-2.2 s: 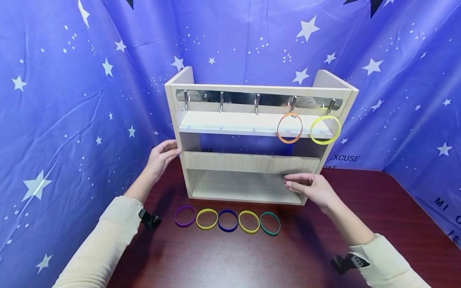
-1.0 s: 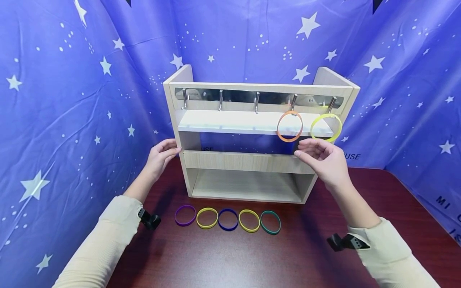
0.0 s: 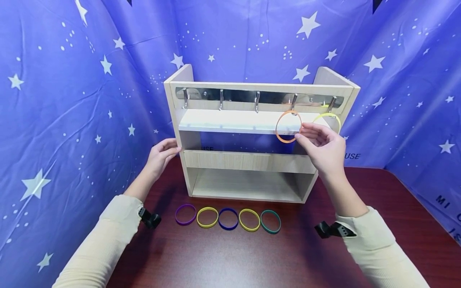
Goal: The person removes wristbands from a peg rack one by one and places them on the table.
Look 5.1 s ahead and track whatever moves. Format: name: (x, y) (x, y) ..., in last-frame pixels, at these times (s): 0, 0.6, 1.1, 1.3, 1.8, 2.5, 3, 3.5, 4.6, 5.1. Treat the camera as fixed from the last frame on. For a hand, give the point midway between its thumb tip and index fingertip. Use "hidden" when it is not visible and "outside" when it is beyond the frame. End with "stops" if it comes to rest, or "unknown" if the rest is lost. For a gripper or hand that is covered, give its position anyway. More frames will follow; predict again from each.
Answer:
orange wristband: (289, 127) (286, 127) (285, 127) (286, 126) (289, 122) (289, 136) (281, 152) (278, 167) (291, 188) (293, 195)
right hand: (302, 131) (300, 130) (297, 132) (298, 131) (305, 124) (306, 139) (297, 153) (293, 167) (306, 188) (309, 195)

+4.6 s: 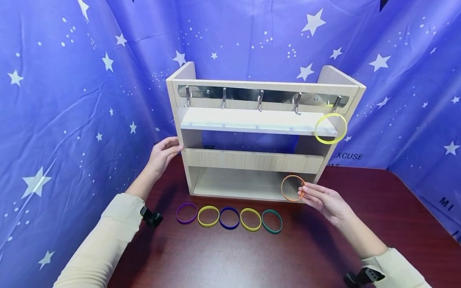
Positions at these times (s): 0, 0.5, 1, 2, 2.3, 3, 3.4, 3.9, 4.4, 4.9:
orange wristband: (293, 188) (295, 195) (295, 200) (297, 211) (297, 213) (294, 222) stops
right hand: (309, 189) (311, 195) (310, 201) (310, 210) (309, 211) (305, 221) (304, 222) (304, 223) (307, 223) (310, 215)

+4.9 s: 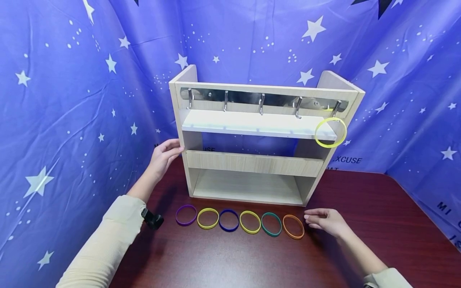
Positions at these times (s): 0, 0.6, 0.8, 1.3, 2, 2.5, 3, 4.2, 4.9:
yellow wristband: (331, 132) (331, 132) (331, 132) (331, 132) (331, 132) (333, 132) (335, 133) (336, 153) (332, 172)
right hand: (310, 218) (320, 194) (325, 186) (333, 167) (342, 142) (348, 137) (350, 134) (351, 154) (348, 175)

